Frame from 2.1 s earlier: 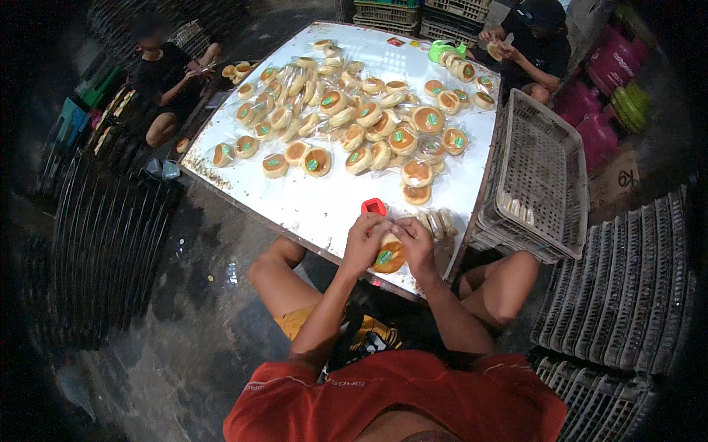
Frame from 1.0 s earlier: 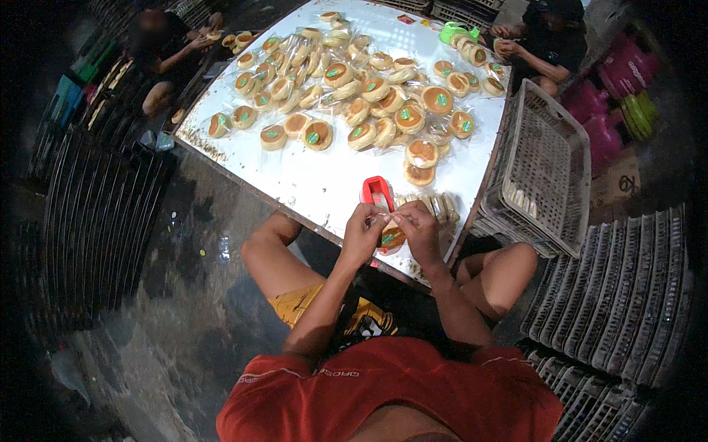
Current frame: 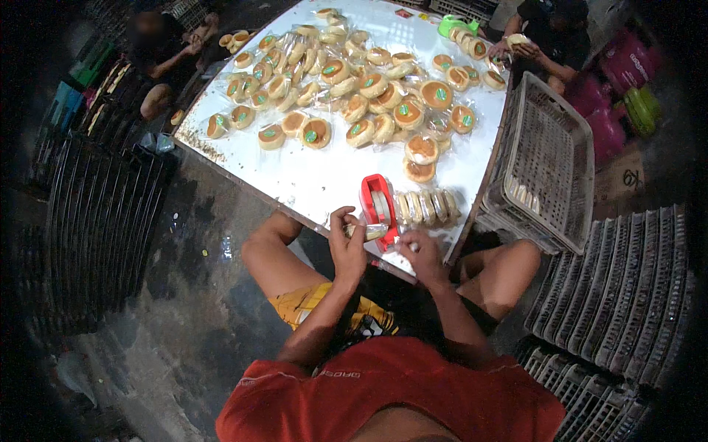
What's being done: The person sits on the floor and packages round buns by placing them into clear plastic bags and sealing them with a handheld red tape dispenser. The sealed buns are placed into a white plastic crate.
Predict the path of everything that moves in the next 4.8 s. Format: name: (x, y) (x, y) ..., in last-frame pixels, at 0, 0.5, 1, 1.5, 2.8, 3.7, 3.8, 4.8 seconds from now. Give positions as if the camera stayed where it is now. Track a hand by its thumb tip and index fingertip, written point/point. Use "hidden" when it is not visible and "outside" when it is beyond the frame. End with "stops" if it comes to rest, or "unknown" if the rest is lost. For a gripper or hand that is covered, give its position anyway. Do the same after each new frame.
bagged round bun with green label: (368, 232) (407, 224) hidden hidden hidden hidden hidden hidden
row of sealed bagged buns: (431, 207) (431, 207) (434, 206) (504, 192) (553, 217) stops
bagged round bun with green label: (421, 149) (421, 149) (421, 149) (421, 149) (421, 149) (396, 212) (396, 215) (382, 245)
left hand: (361, 224)/(353, 209) (411, 230)/(403, 213) (426, 231)/(423, 181) (482, 212)/(495, 170) (334, 428)/(291, 411) (389, 208)/(390, 198) (392, 211)/(392, 200) (368, 214)/(381, 207)
right hand: (394, 251)/(397, 249) (423, 220)/(431, 202) (444, 203)/(457, 181) (505, 208)/(520, 177) (587, 333)/(613, 286) (427, 206)/(417, 199) (425, 207)/(416, 203) (400, 224)/(395, 222)

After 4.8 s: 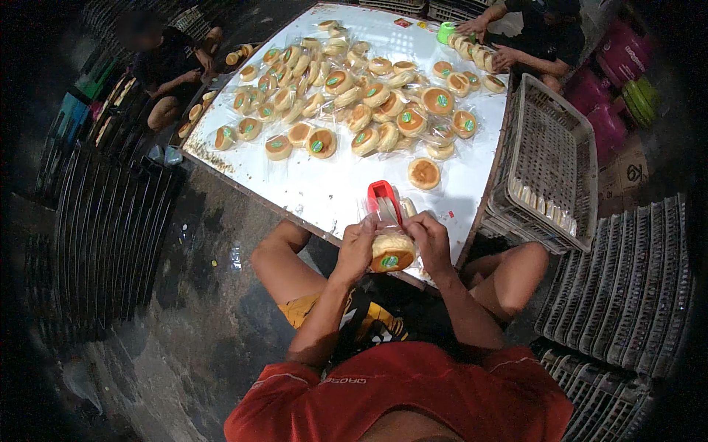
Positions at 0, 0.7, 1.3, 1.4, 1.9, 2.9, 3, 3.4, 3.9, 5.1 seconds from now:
bagged round bun with green label: (391, 251) (398, 252) (396, 242) (388, 241) (379, 233) (395, 226) (423, 212) (419, 211) hidden (423, 212)
bagged round bun with green label: (424, 173) (424, 173) (424, 173) (424, 173) (424, 173) (424, 173) (424, 173) (423, 186) (412, 212) (396, 249)
left hand: (375, 219)/(388, 212) (400, 224)/(399, 217) (391, 224)/(385, 211) (385, 222)/(380, 213) (366, 224)/(360, 219) (393, 226)/(385, 215) (419, 216)/(417, 207) (424, 182)/(419, 168) (399, 215)/(397, 196) (385, 212)/(391, 212)
right hand: (406, 228)/(402, 226) (408, 223)/(411, 224) (403, 220)/(401, 220) (400, 224)/(399, 222) (408, 217)/(408, 221) (417, 227)/(420, 213) (433, 215)/(433, 202) (412, 212)/(421, 203) (432, 210)/(425, 201) (405, 229)/(401, 229)

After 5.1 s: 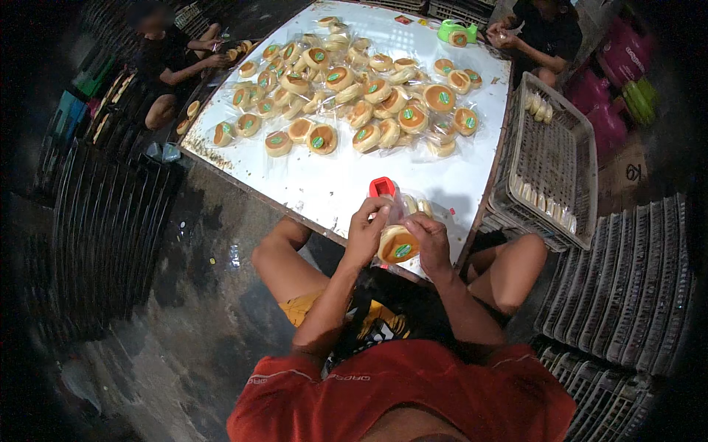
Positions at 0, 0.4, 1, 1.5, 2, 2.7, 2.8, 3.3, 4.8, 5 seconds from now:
bagged round bun with green label: (398, 245) (401, 242) (401, 236) (364, 232) (383, 244) (435, 212) (433, 210) (431, 199) stops
bagged round bun with green label: (322, 139) (322, 139) (322, 139) (322, 139) (322, 139) (322, 139) (322, 139) (329, 150) (392, 245) (393, 247)
left hand: (389, 208)/(395, 208) (401, 223)/(398, 210) (395, 221)/(390, 220) (352, 226)/(348, 215) (376, 230)/(373, 223) (353, 192)/(351, 189) (342, 181)/(337, 177) (334, 148)/(324, 146) (376, 204)/(386, 210) (386, 212)/(387, 211)
right hand: (408, 225)/(403, 225) (413, 219)/(410, 212) (411, 218)/(408, 219) (400, 239)/(405, 244) (399, 246)/(401, 240) (427, 220)/(443, 202) (429, 214)/(447, 197) (424, 202)/(438, 184) (404, 222)/(399, 225) (404, 220)/(403, 223)

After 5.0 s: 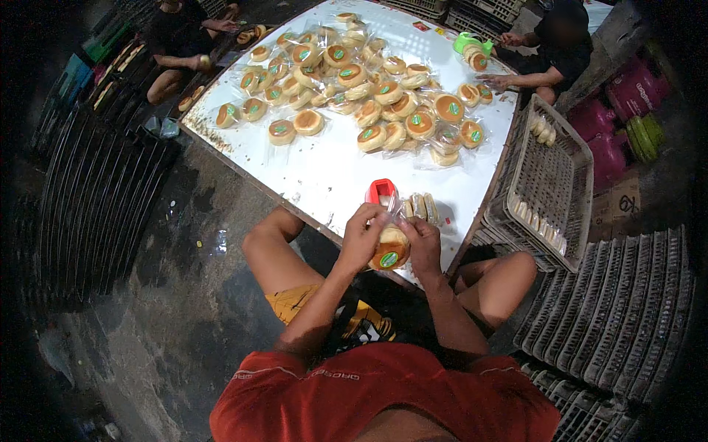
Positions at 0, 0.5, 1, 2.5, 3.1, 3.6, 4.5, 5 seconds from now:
bagged round bun with green label: (388, 250) (387, 244) (387, 243) (387, 219) (444, 209) stops
bagged round bun with green label: (280, 131) (280, 131) (280, 131) (280, 131) (296, 164) (394, 224) (391, 249) (391, 247)
left hand: (385, 214)/(386, 213) (389, 228)/(382, 214) (383, 220)/(380, 216) (388, 222)/(378, 209) (293, 138)/(293, 144) (398, 226)/(393, 203) (383, 215)/(394, 220) (388, 214)/(390, 210)
right hand: (401, 224)/(400, 227) (401, 222)/(401, 208) (396, 221)/(396, 221) (405, 217)/(411, 197) (438, 201)/(450, 194) (415, 214)/(411, 204) (403, 226)/(398, 226) (403, 226)/(398, 228)

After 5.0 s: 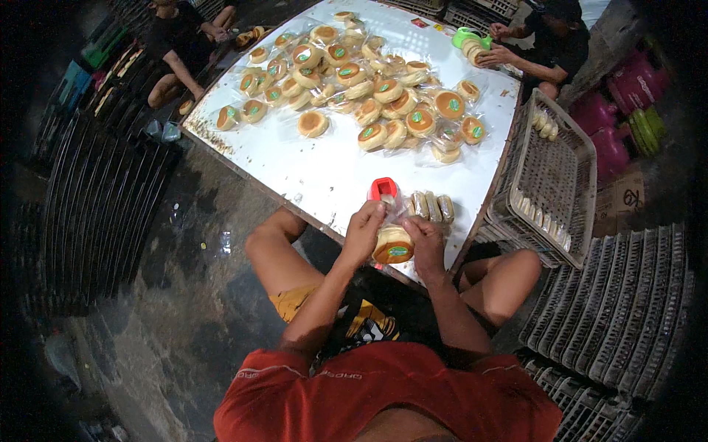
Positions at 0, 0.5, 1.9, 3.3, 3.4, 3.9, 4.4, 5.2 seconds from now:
bagged round bun with green label: (393, 245) (397, 243) (388, 238) (459, 207) stops
bagged round bun with green label: (372, 136) (372, 136) (372, 136) (401, 227) (398, 242) (396, 269) (400, 259) (402, 259)
left hand: (389, 212)/(392, 208) (396, 227)/(390, 212) (383, 226)/(379, 220) (397, 220)/(398, 204) (393, 218)/(397, 214) (410, 258)/(412, 251) (390, 213)/(405, 227) (405, 222)/(405, 219)
right hand: (405, 224)/(400, 226) (406, 221)/(403, 211) (402, 241)/(404, 237) (418, 198)/(415, 204) (413, 208)/(413, 214) (430, 215)/(431, 212) (421, 222)/(410, 227) (415, 230)/(413, 229)

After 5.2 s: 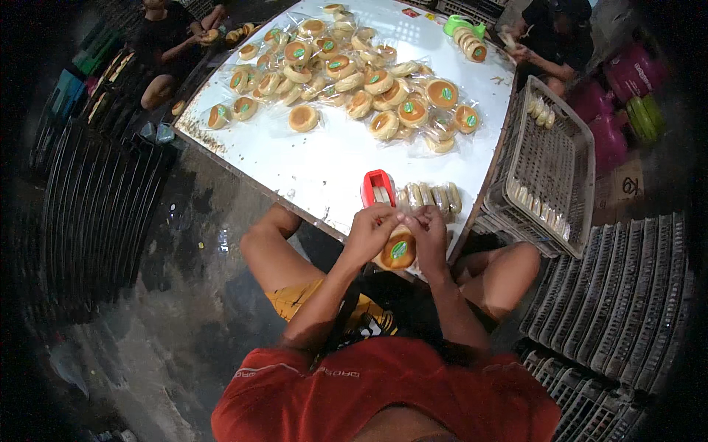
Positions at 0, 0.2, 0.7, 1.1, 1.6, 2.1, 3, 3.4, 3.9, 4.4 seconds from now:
bagged round bun with green label: (440, 198) (440, 198) (440, 198) (440, 198) (440, 198) (440, 198) (452, 182) (542, 165) hidden hidden
bagged round bun with green label: (454, 198) (454, 198) (454, 198) (454, 198) (454, 198) (454, 198) (466, 185) (552, 172) hidden hidden
bagged round bun with green label: (396, 249) (400, 238) (395, 229) (398, 227) (371, 216) (396, 224) hidden hidden hidden hidden
left hand: (398, 212)/(399, 208) (403, 215)/(403, 206) (396, 211)/(391, 197) (387, 208)/(386, 208) (355, 204)/(351, 198) (389, 209)/(387, 206) (439, 197)/(439, 162) (531, 171)/(541, 145) (423, 126)/(421, 116) (266, 43)/(265, 44)
right hand: (409, 219)/(407, 218) (413, 213)/(412, 209) (409, 215)/(408, 212) (407, 208)/(409, 216) (395, 252)/(403, 255) (407, 228)/(412, 212) (458, 201)/(462, 169) (543, 179)/(555, 158) (493, 162)/(497, 148) (426, 190)/(432, 191)

